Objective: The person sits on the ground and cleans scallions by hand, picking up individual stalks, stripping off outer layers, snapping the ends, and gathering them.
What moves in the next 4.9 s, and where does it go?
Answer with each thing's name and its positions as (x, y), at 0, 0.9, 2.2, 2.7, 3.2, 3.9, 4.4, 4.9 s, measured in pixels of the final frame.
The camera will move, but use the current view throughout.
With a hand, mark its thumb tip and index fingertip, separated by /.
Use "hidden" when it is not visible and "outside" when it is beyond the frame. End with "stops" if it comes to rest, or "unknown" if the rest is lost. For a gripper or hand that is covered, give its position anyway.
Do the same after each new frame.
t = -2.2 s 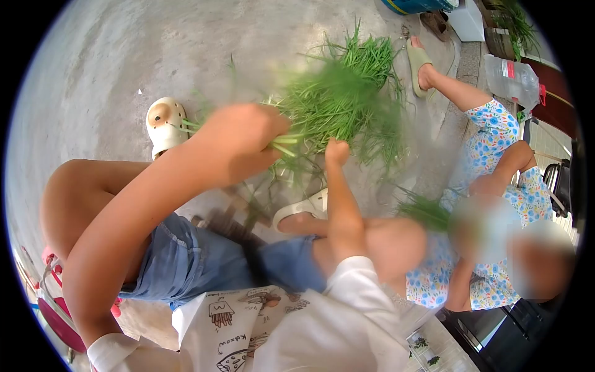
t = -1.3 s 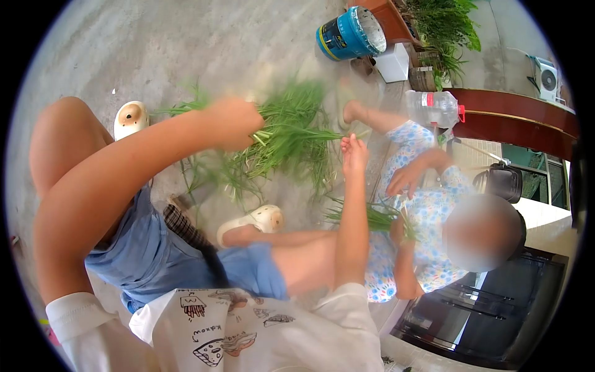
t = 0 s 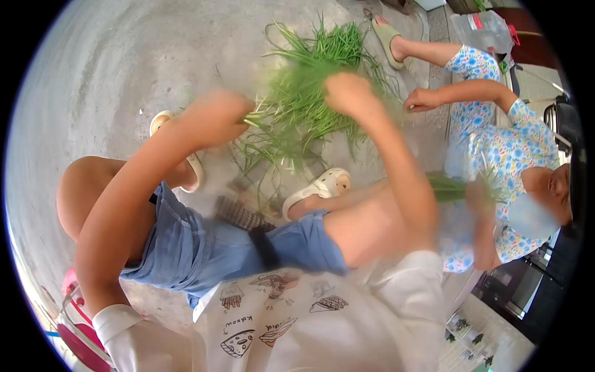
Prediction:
bunch of cleaned scallions: (232, 119) hidden (189, 123) (203, 123) (186, 127) (231, 98) (249, 131) (226, 107)
scallion stalk with long dark leaves: hidden hidden hidden hidden (283, 43) (293, 108) (293, 188) (275, 138)
left hand: (241, 123)/(239, 115) (228, 136)/(223, 130) (221, 146)/(224, 135) (233, 163)/(233, 162) (219, 161)/(220, 161) (274, 96)/(275, 84) (287, 139)/(283, 138) (260, 103)/(253, 111)
right hand: (336, 98)/(333, 93) (262, 155)/(258, 145) (340, 136)/(341, 133) (286, 63)/(288, 60) (273, 55)/(277, 51) (302, 89)/(308, 86) (291, 146)/(296, 138) (289, 102)/(292, 95)

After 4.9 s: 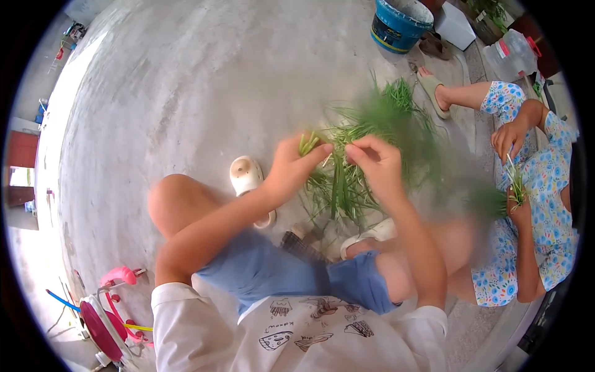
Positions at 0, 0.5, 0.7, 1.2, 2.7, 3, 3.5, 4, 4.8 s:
bunch of cleaned scallions: (309, 149) (316, 156) (324, 160) (330, 152) (335, 145) (335, 147) (325, 155) (319, 157) (307, 146)
scallion stalk with long dark leaves: (339, 172) (347, 184) (362, 184) (365, 186) (364, 176) (364, 179) (358, 183) (353, 183) (349, 163)
left hand: (330, 148)/(325, 153) (337, 158)/(335, 161) (339, 155)/(338, 156) (351, 153)/(348, 150) (348, 147)/(347, 146) (345, 151)/(350, 148) (345, 158)/(341, 153) (318, 161)/(332, 150) (322, 144)/(319, 141)
right hand: (349, 148)/(350, 144) (344, 166)/(341, 166) (352, 163)/(350, 169) (361, 156)/(355, 161) (362, 147)/(354, 153) (363, 150)/(353, 157) (359, 152)/(346, 160) (350, 152)/(344, 159) (350, 144)/(341, 149)

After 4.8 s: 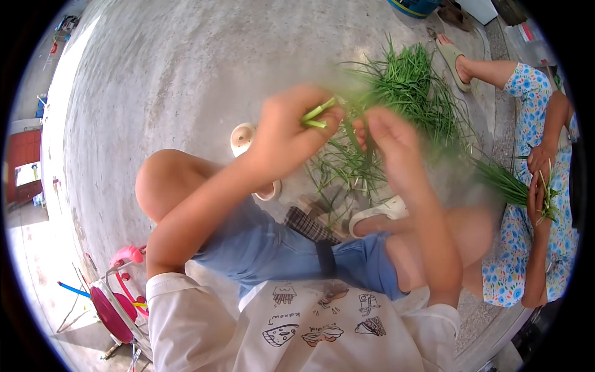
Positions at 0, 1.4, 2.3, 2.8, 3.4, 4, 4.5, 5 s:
bunch of cleaned scallions: (314, 117) (313, 106) (315, 141) (300, 179) (324, 144) (329, 127) (348, 135) (327, 124)
scallion stalk with long dark leaves: (367, 139) (381, 144) (363, 124) (403, 190) (378, 141) (373, 138) (369, 149) (355, 156)
left hand: (333, 115)/(330, 111) (340, 98)/(338, 104) (312, 128)/(339, 101) (321, 236)/(321, 229) (342, 142)/(329, 151) (366, 127)/(362, 116) (382, 167)/(372, 127) (363, 115)/(357, 111)
right hand: (370, 116)/(357, 121) (372, 114)/(378, 111) (356, 125)/(360, 114) (346, 227)/(350, 223) (376, 99)/(368, 102) (376, 125)/(371, 108) (373, 144)/(375, 130) (372, 136)/(369, 127)

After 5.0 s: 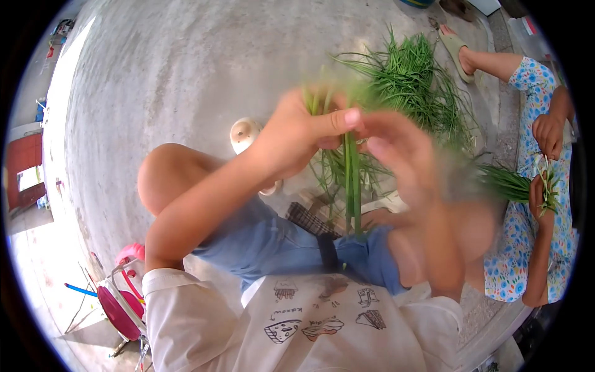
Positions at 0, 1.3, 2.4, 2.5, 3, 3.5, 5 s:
bunch of cleaned scallions: (322, 126) (322, 121) (325, 128) (325, 133) (308, 122) (303, 105) (353, 141)
scallion stalk with long dark leaves: (351, 158) (363, 143) (338, 139) (331, 149) (335, 134) (331, 115) (382, 142)
left hand: (359, 116)/(353, 110) (356, 126)/(354, 121) (348, 125)/(342, 125) (347, 128)/(340, 128) (340, 115)/(343, 115) (332, 92)/(332, 91) (397, 144)/(390, 111)
right hand: (370, 136)/(366, 126) (367, 128)/(360, 127) (355, 139)/(354, 130) (420, 79)/(421, 72) (348, 119)/(345, 84) (328, 116)/(315, 114) (390, 144)/(369, 160)

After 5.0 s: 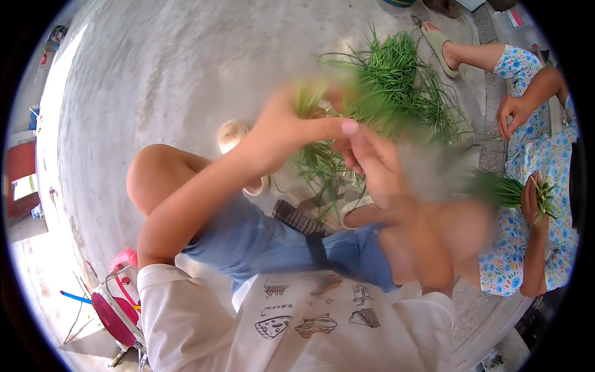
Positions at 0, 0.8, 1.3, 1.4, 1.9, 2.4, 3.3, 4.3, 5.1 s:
bunch of cleaned scallions: (314, 130) (204, 95) (202, 62) (198, 61) (210, 93) (281, 73) (244, 91) (328, 115) (302, 100)
slender green scallion stalk: hidden hidden hidden hidden hidden hidden (431, 84) (382, 115) (356, 122)
left hand: (356, 129)/(355, 99) (184, 9)/(207, 23) (186, 14)/(203, 22) (184, 11)/(203, 21) (200, 14)/(218, 33) (296, 39)/(299, 58) (256, 42)/(266, 65) (365, 124)/(361, 108) (346, 99)/(345, 96)
right hand: (355, 132)/(337, 151) (386, 131)/(386, 130) (380, 119)/(382, 127) (384, 106)/(390, 115) (417, 100)/(423, 102) (382, 119)/(383, 125) (445, 78)/(450, 83) (392, 95)/(384, 70) (360, 116)/(373, 112)

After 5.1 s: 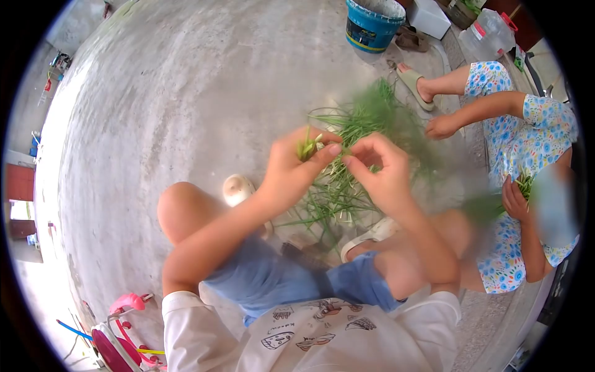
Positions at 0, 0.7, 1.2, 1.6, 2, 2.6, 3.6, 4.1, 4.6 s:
bunch of cleaned scallions: (307, 152) (298, 152) (289, 164) (283, 160) (288, 163) (293, 163) (284, 154) (292, 165) (295, 182)
slender green scallion stalk: (344, 163) (332, 165) (336, 189) (325, 193) (328, 180) (342, 187) (349, 173) (351, 190) (333, 181)
left hand: (336, 148)/(335, 146) (325, 150)/(321, 150) (322, 162)/(321, 149) (309, 154)/(309, 156) (309, 159)/(308, 158) (319, 160)/(315, 155) (295, 145)/(297, 141) (316, 164)/(319, 154) (313, 160)/(312, 152)
right hand: (346, 159)/(355, 154) (330, 159)/(338, 150) (332, 163)/(331, 158) (322, 173)/(320, 168) (327, 176)/(328, 178) (334, 170)/(333, 171) (344, 165)/(342, 162) (342, 164)/(330, 173) (332, 171)/(328, 176)

